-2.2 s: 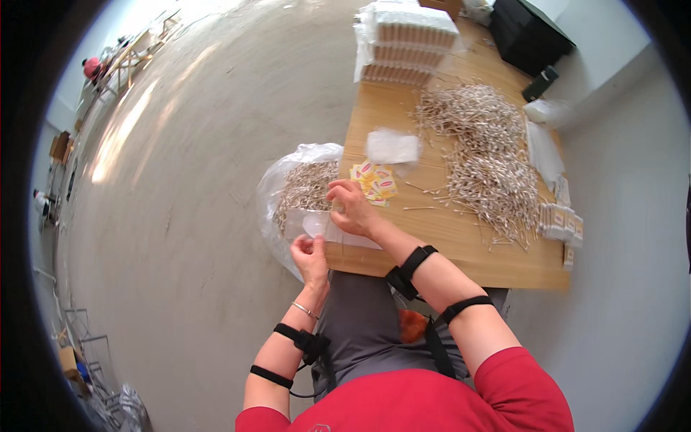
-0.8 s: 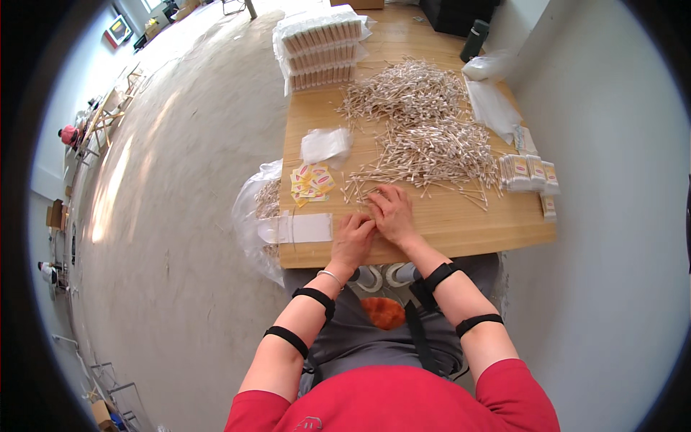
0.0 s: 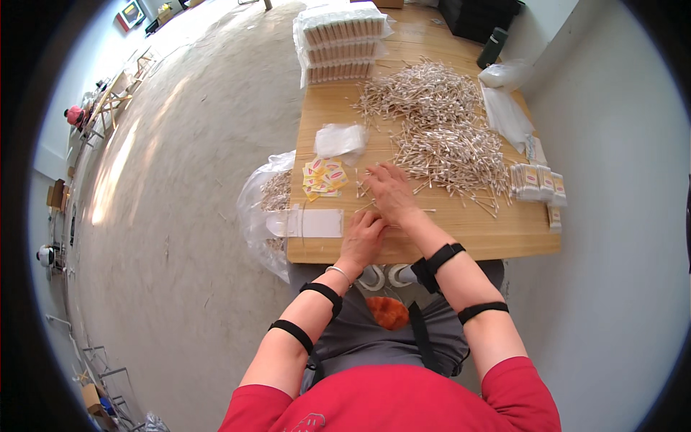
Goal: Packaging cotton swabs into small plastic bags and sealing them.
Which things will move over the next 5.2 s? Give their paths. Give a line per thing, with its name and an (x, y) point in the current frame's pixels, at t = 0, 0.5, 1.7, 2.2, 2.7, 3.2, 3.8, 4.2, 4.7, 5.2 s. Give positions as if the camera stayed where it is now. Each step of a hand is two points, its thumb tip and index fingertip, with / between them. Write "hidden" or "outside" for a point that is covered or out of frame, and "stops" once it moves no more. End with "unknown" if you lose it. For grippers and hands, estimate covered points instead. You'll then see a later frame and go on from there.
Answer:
bunch of cotton swabs: (373, 220) (374, 216) (380, 217) (383, 217) (388, 220) (385, 221) (382, 220) (376, 219) (374, 225) (373, 218)
left hand: (387, 229)/(388, 223) (385, 229)/(384, 217) (379, 223)/(380, 219) (383, 224)/(379, 203) (384, 224)/(385, 215) (387, 229)/(381, 206) (380, 230)/(378, 206) (371, 221)/(369, 202) (349, 203)/(354, 194) (349, 204)/(353, 195)
right hand: (372, 187)/(365, 178) (388, 202)/(390, 196) (431, 208)/(433, 205) (392, 220)/(391, 209) (415, 219)/(416, 215) (396, 213)/(395, 207) (396, 203)/(398, 187) (385, 211)/(393, 188) (367, 266)/(377, 228) (367, 248)/(378, 212)

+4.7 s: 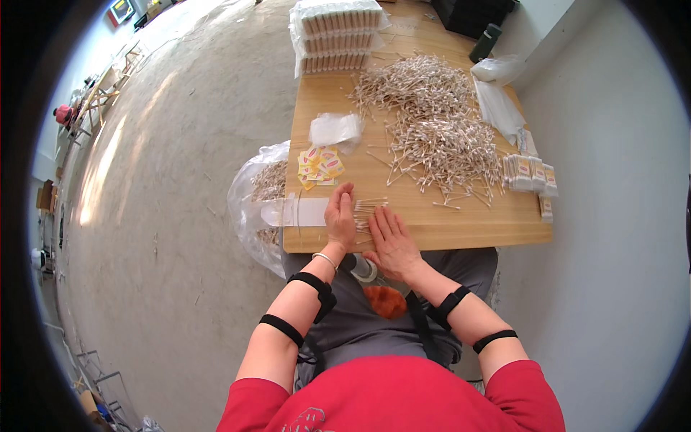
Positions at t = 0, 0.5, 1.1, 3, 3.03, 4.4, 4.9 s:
right hand: (363, 255)/(373, 217) (362, 237)/(373, 200) (373, 216)/(376, 211) (368, 220)/(376, 195) (365, 223)/(373, 196) (373, 204)/(372, 192) (372, 207)/(371, 196)

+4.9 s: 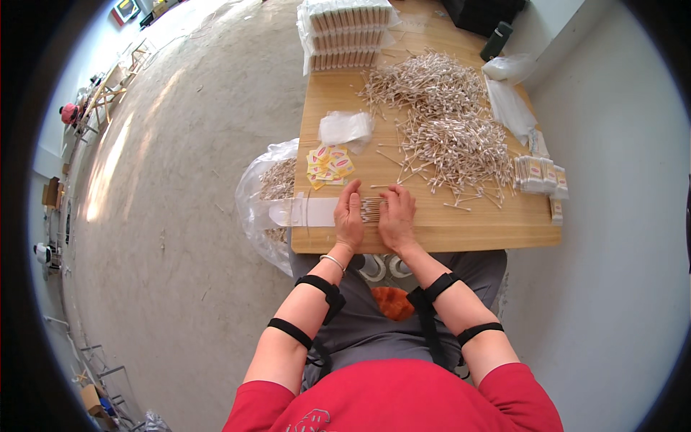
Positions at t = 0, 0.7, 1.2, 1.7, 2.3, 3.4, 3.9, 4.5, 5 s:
left hand: (353, 193)/(357, 182) (352, 193)/(356, 181) (348, 193)/(354, 181) (364, 211)/(363, 195) (371, 245)/(368, 218) (376, 239)/(364, 209) (377, 235)/(365, 208) (362, 228)/(360, 200) (352, 210)/(347, 189)
right hand: (382, 206)/(382, 196) (367, 229)/(381, 196) (362, 233)/(378, 197) (361, 238)/(377, 198) unknown

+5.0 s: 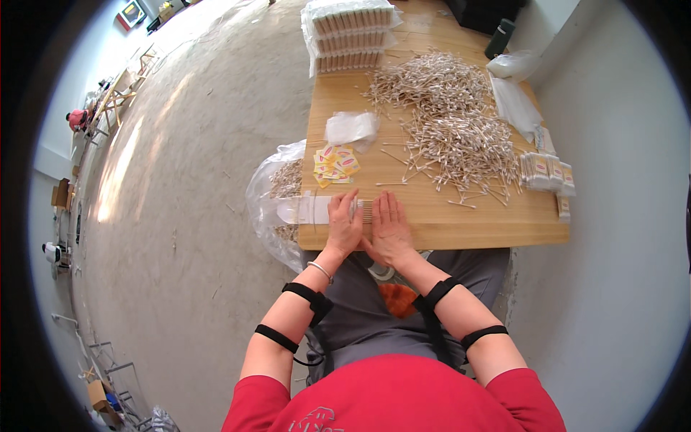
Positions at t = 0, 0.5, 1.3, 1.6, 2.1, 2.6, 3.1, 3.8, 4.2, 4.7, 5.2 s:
bunch of cotton swabs: (369, 211) (337, 210) (314, 210) (308, 211) (295, 216) (304, 213) stops
yellow and white paper label: hidden hidden hidden hidden hidden hidden (349, 165) (347, 166) (340, 177) (307, 210) (305, 208)
left hand: (359, 209)/(353, 189) (324, 193)/(328, 180) (300, 225)/(304, 197) (302, 228)/(304, 197) (289, 206)/(286, 202) (295, 201)/(299, 205) (296, 201)/(299, 207) (296, 202)/(299, 210) (297, 199)/(299, 207) stops
right hand: (359, 238)/(377, 198) (334, 229)/(349, 195) (313, 235)/(328, 197) (305, 235)/(317, 199) unknown

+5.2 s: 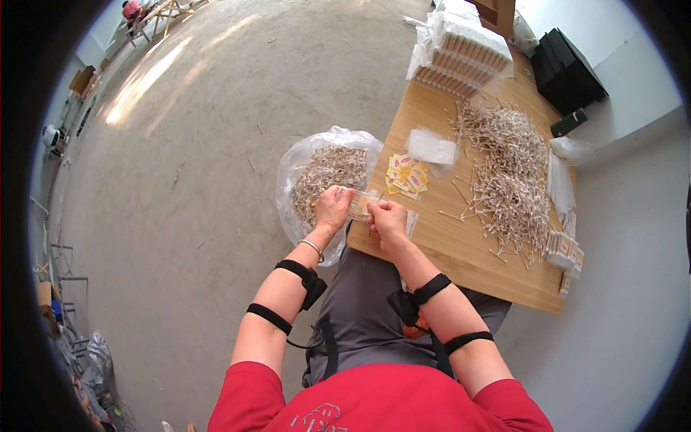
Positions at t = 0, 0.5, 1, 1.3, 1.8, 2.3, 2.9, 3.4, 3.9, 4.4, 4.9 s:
left hand: (352, 190)/(347, 194) (348, 192)/(344, 194) (358, 193)/(347, 169) (436, 248)/(445, 225) (440, 245)/(442, 240) (443, 247)/(443, 243) (442, 251)/(444, 246) (441, 242)/(448, 226) (441, 236)/(442, 229) (443, 242)/(448, 221) (437, 235)/(440, 218)
right hand: (368, 202)/(371, 208) (369, 202)/(371, 204) (449, 224)/(457, 212) (443, 246)/(449, 235) (455, 229)/(461, 219) (470, 220)/(479, 215) (453, 224)/(453, 220) (456, 253)/(464, 243) (474, 245)/(477, 244) (452, 231)/(452, 223) (442, 235)/(453, 217)

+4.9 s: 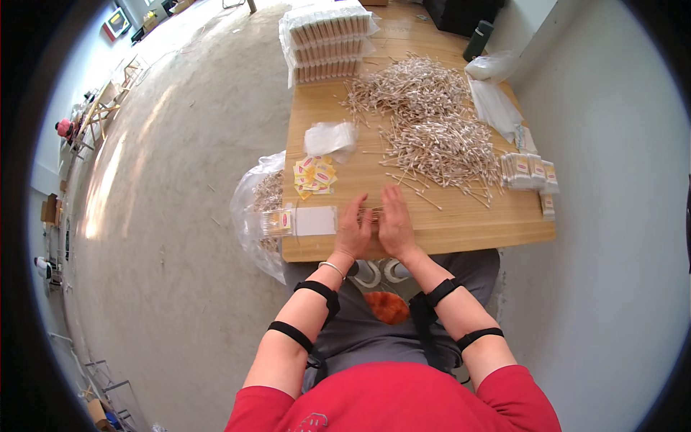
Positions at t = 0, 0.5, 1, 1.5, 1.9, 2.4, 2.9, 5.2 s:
left hand: (373, 216)/(368, 199) (343, 199)/(346, 189) (344, 197)/(349, 189) (343, 198)/(348, 190) (342, 198)/(348, 190) (350, 198)/(352, 186) (343, 195)/(347, 184) (340, 199)/(345, 188)
right hand: (378, 213)/(383, 191) (358, 230)/(372, 193) (364, 237)/(375, 200) (369, 229)/(377, 195) (372, 223)/(384, 188) (380, 200)/(389, 181) (372, 197)/(374, 181) (355, 233)/(369, 198)

